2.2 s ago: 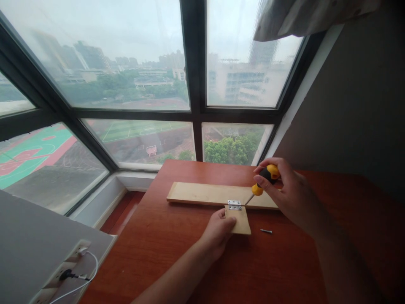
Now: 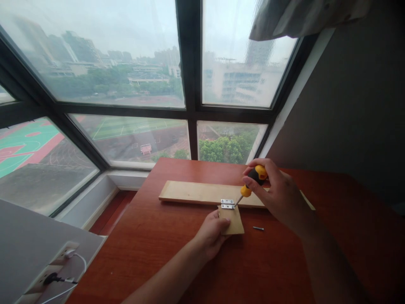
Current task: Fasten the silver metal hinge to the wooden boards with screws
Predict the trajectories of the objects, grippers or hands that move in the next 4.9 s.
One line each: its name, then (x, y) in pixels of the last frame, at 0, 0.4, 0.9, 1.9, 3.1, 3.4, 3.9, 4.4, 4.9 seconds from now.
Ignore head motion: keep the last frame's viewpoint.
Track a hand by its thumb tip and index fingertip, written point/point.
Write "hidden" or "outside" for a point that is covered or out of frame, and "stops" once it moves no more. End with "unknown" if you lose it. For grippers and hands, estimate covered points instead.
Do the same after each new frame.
right hand: (247, 179)/(248, 168) (247, 179)/(249, 167) (246, 179)/(248, 167) (251, 181)/(251, 166) (249, 183)/(248, 173) (251, 186)/(248, 171) (253, 187)/(248, 170) (250, 183)/(250, 172) (247, 184)/(248, 171)

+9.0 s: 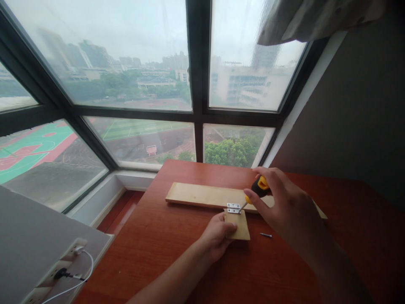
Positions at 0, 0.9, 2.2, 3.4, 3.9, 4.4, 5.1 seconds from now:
right hand: (253, 191)/(253, 174) (253, 191)/(255, 175) (257, 190)/(263, 174) (257, 189)/(258, 168) (256, 189)/(254, 168) (254, 190)/(253, 169) (260, 187)/(259, 169)

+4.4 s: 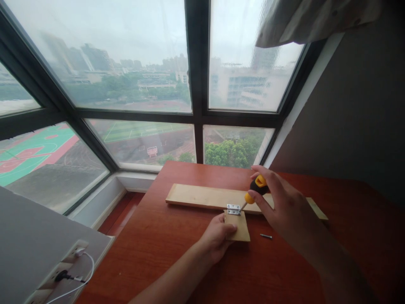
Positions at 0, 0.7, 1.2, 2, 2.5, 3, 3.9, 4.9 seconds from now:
right hand: (253, 191)/(252, 170) (259, 188)/(258, 170) (262, 196)/(255, 174) (260, 191)/(256, 173) (260, 191)/(254, 174) (261, 193)/(255, 172) (257, 187)/(258, 167) (257, 190)/(255, 170)

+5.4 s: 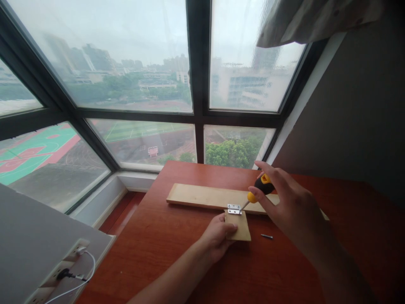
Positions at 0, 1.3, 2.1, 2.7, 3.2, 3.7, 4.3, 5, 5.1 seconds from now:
yellow and black screwdriver: (257, 192) (259, 192) (257, 195) (260, 195) (257, 193) (271, 191) (286, 231) (284, 226) (283, 226)
right hand: (256, 188)/(256, 164) (258, 187)/(262, 158) (261, 197)/(253, 168) (256, 188)/(263, 165) (256, 190)/(258, 165) (271, 193)/(265, 163) (237, 207)/(243, 212) (242, 210)/(242, 212) (243, 210)/(242, 213)

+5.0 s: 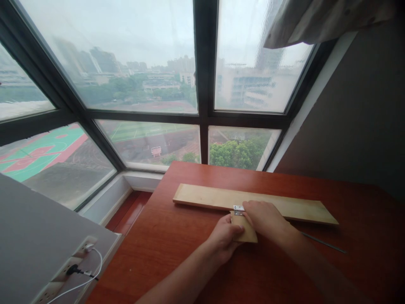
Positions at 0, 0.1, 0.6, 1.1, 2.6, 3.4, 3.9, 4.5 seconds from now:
yellow and black screwdriver: (291, 229) (290, 228) (290, 229) (291, 229) (255, 210) (256, 208) (256, 205) (276, 221)
right hand: (248, 211)/(248, 214) (249, 212)/(248, 214) (244, 207)/(249, 212) (247, 212)/(249, 215) (249, 209)/(246, 212) (249, 211)/(247, 214) (247, 206)/(247, 209) (270, 222)/(268, 225)

